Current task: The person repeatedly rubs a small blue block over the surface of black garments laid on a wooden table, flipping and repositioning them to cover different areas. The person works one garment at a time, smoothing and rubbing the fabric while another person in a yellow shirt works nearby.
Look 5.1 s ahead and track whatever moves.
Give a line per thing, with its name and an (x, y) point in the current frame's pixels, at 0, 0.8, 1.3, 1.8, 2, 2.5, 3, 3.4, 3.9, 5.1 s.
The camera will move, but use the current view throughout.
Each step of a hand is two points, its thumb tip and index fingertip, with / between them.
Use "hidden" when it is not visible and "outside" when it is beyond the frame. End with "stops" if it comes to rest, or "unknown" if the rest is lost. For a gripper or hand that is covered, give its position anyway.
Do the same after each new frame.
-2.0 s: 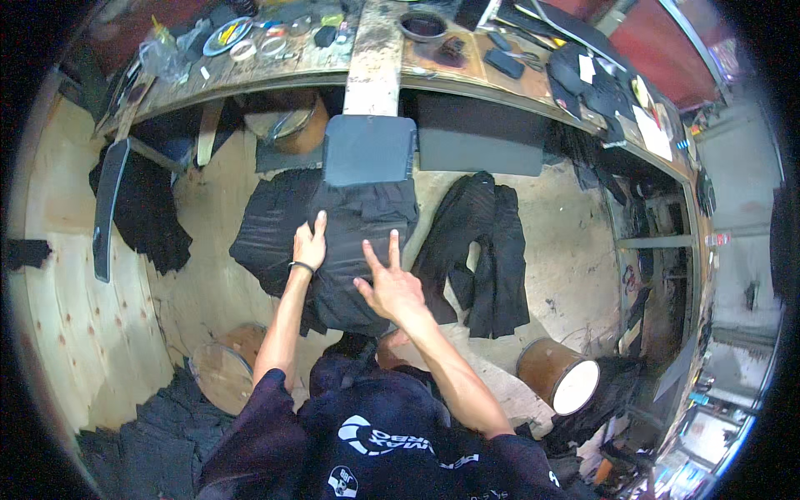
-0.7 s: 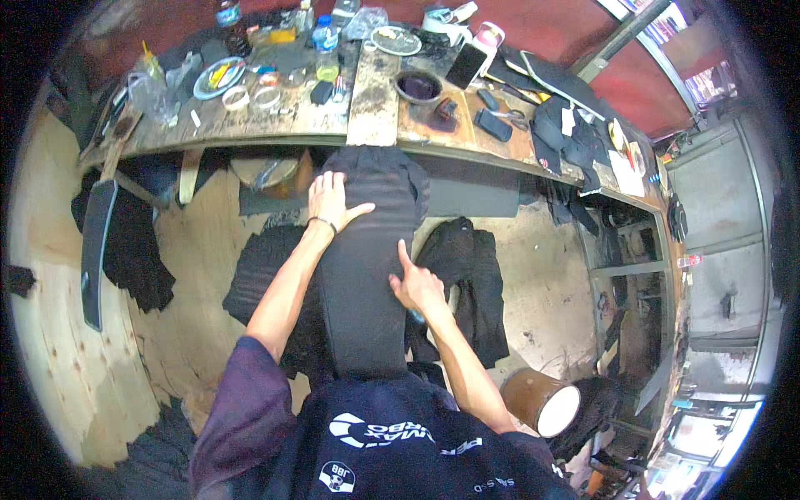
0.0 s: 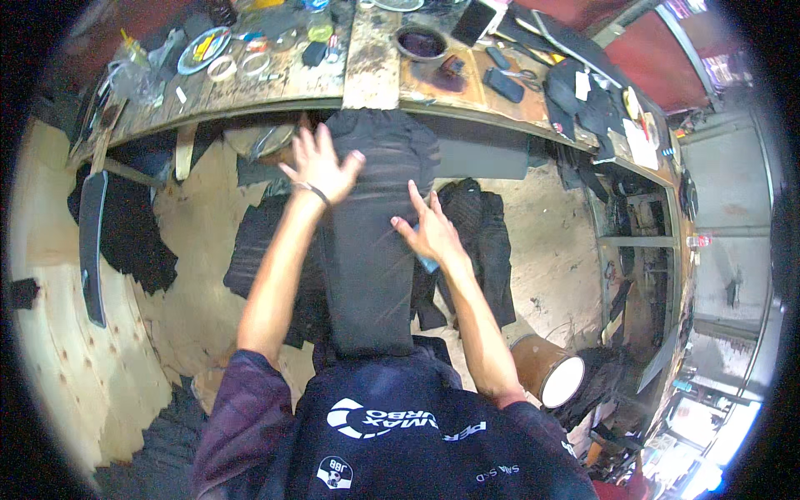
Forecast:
small blue block: (428, 262) (342, 232) (357, 332) (363, 339) (349, 197) (365, 281) (375, 321) (375, 311) (346, 181) (365, 334)
black trousers with faded stripes: (371, 237) (374, 203) (373, 218) (373, 209) (365, 236) (371, 211) (371, 216) (372, 211) (366, 233) (371, 223)
left hand: (366, 164)/(321, 129) (389, 145)/(331, 108) (390, 140)/(336, 114) (385, 139)/(335, 114) (380, 136)/(337, 110) (371, 135)/(341, 108) (368, 133)/(339, 107) (377, 134)/(333, 92) (382, 132)/(333, 103) (384, 141)/(363, 107)
right hand: (393, 226)/(411, 183) (342, 254)/(342, 217) (361, 325)/(344, 292) (368, 322)/(347, 301) (351, 247)/(344, 212) (367, 286)/(355, 257) (377, 309)/(358, 281) (360, 313)/(364, 278) (341, 227)/(343, 200) (355, 333)/(357, 302)

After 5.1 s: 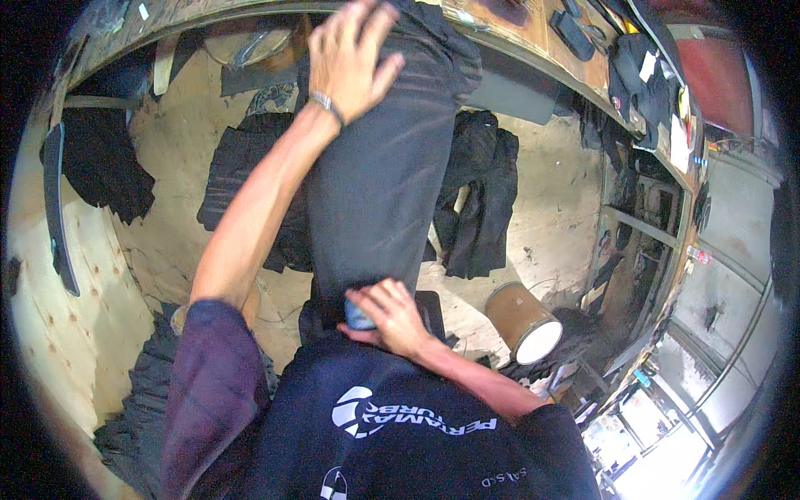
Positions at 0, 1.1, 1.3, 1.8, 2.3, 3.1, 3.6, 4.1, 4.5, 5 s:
small blue block: (359, 312) (367, 223) (359, 325) (398, 371) (405, 316) (458, 341) (486, 354) (486, 257) hidden hidden
black trousers with faded stripes: (379, 175) (377, 160) (373, 165) (351, 198) (361, 169) (370, 285) (481, 282) (479, 202) stops
black trousers with Fred Perry logo: (238, 169) (238, 169) (238, 169) (238, 169) (238, 169) (238, 169) (238, 169) (238, 169) (257, 204) (256, 180)
left hand: (412, 68)/(389, 18) (421, 66)/(415, 19) (417, 56)/(414, 19) (313, 191)/(308, 180) (346, 105)/(296, 94) (347, 343)/(349, 321) (482, 329)/(504, 306) (295, 186)/(280, 168) (283, 145)/(278, 128) (295, 199)/(292, 191)
right hand: (346, 308)/(352, 275) (345, 262)/(357, 236) (349, 315)/(367, 287) (392, 365)/(402, 359) (405, 307)/(401, 293) (425, 320)/(433, 297) (526, 337)/(529, 324) (512, 237)/(520, 231) (414, 324)/(428, 322) (415, 304)/(427, 295)

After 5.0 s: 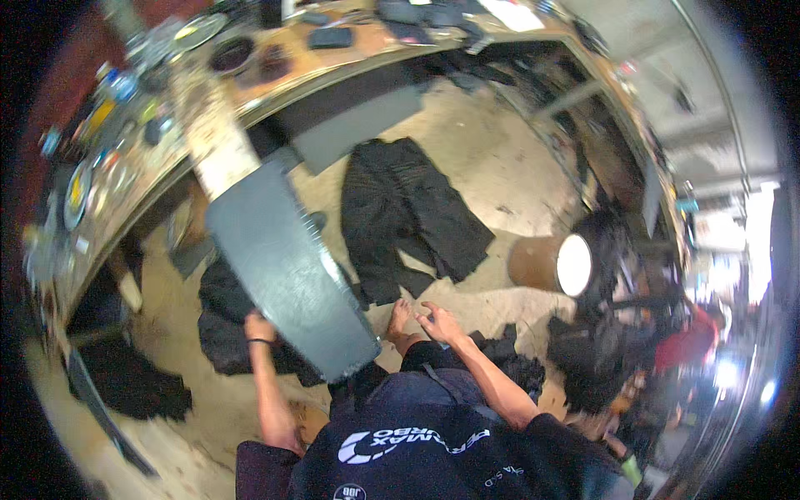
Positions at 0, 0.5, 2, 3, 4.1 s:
small blue block: hidden hidden (342, 268) (370, 278) (339, 223)
black trousers with Fred Perry logo: (238, 319) (271, 350) (278, 244) (293, 265) (298, 274)
left hand: (274, 313)/(269, 309) (398, 389)/(389, 374) (254, 243)/(219, 244) (278, 187)/(250, 160) (265, 197)/(232, 172)
right hand: (412, 320)/(420, 307) (416, 366)/(384, 356) (301, 245)/(314, 192) (322, 261)/(338, 248) (289, 209)/(313, 182)

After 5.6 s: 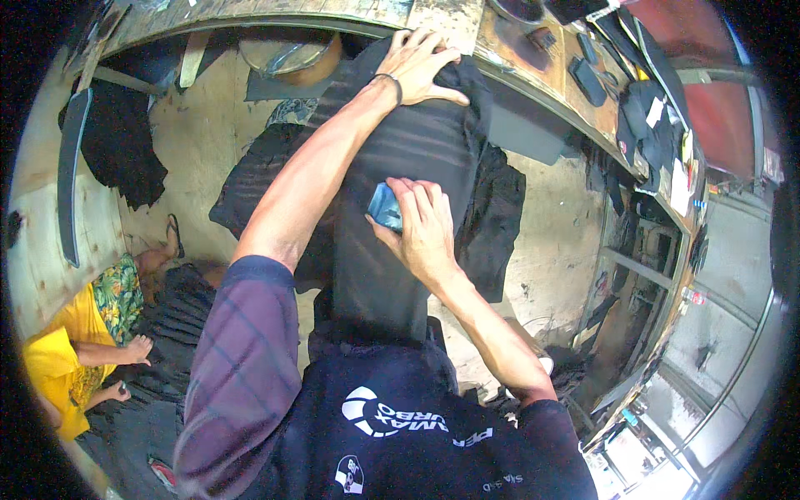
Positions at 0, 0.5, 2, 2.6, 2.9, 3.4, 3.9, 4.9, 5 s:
small blue block: (386, 207) (386, 156) (363, 325) (387, 258) (377, 317) (385, 208) (377, 152) (369, 343) (364, 350)
black trousers with Fred Perry logo: (400, 169) (389, 220) (402, 189) (406, 169) (400, 188) (408, 161) (390, 224) stops
left hand: (461, 100)/(456, 50) (477, 94)/(459, 49) (477, 92)/(454, 44) (473, 88)/(457, 36) (474, 83)/(454, 38) (476, 84)/(468, 13) (476, 82)/(471, 12) (464, 132)/(468, 70) (463, 132)/(467, 70)
right hand: (372, 231)/(388, 184) (372, 179)/(383, 144) (366, 314)/(356, 287) (383, 272)/(385, 238) (380, 311)/(377, 280) (380, 240)/(380, 203) (367, 259)/(363, 218) (360, 349)/(367, 320) (358, 346)/(366, 316)

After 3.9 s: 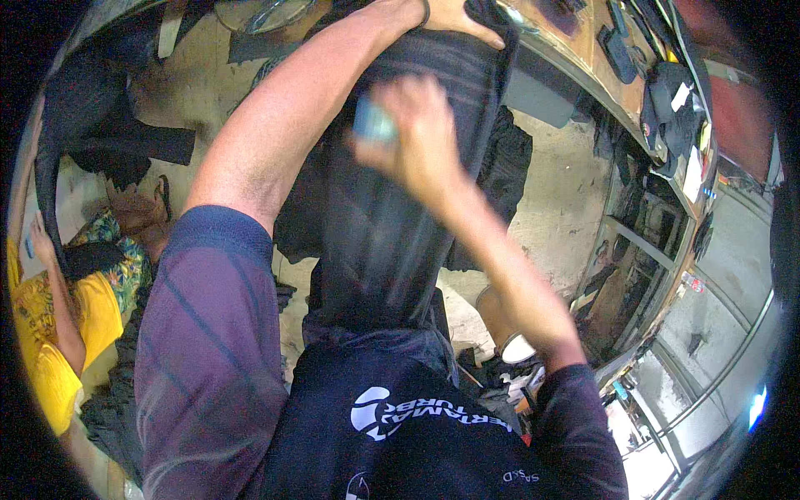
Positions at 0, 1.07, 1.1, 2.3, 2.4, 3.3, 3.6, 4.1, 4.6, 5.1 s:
small blue block: (374, 120) (367, 326) (363, 333) (396, 341) (375, 337) (409, 232) (422, 129) (472, 222) (470, 134) (414, 158)
black trousers with Fred Perry logo: (390, 200) (393, 208) (392, 201) (385, 241) (388, 239) (377, 249) (379, 204) (376, 213) (389, 176) (381, 191)
left hand: (494, 43)/outside (478, 100)/(484, 29) (477, 99)/(483, 29) (361, 237)/(349, 204) (446, 165)/(426, 119) (351, 191)/(318, 168) (348, 142)/(306, 110) (293, 252)/(272, 230) (422, 88)/(333, 22) (432, 83)/(381, 41)
right hand: (364, 241)/(359, 197) (358, 332)/(365, 303) (356, 328)/(364, 300) (389, 339)/(390, 303) (380, 334)/(376, 307) (385, 222)/(433, 165) (398, 99)/(447, 59) (474, 198)/(482, 160) (482, 114)/(481, 123) (390, 180)/(408, 147)

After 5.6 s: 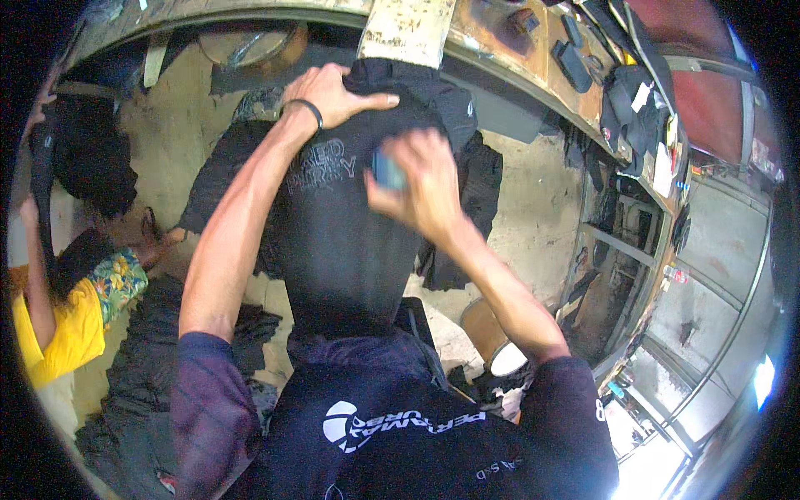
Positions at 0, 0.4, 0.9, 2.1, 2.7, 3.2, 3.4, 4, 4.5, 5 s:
small blue block: (388, 170) (383, 190) (363, 297) (357, 306) (363, 208) (339, 300) (335, 239) (355, 207) (360, 253) (386, 159)
black trousers with Fred Perry logo: (356, 219) (353, 215) (359, 213) (364, 214) (348, 219) (374, 196) (381, 179) (361, 225) (368, 180) (351, 206)
left hand: (393, 107)/(350, 80) (389, 103)/(338, 71) (388, 102)/(337, 71) (397, 161)/(415, 109) (407, 122)/(419, 69) (401, 117)/(414, 67) (406, 104)/(420, 63) (404, 105)/(410, 59) (405, 85)/(358, 58) (391, 66)/(335, 56)
right hand: (373, 216)/(388, 190) (368, 234)/(384, 209) (353, 285)/(361, 263) (340, 307)/(350, 279) (348, 251)/(359, 227) (328, 278)/(333, 252) (324, 260)/(333, 232) (341, 251)/(354, 230) (343, 260)/(356, 232) (365, 208)/(381, 181)

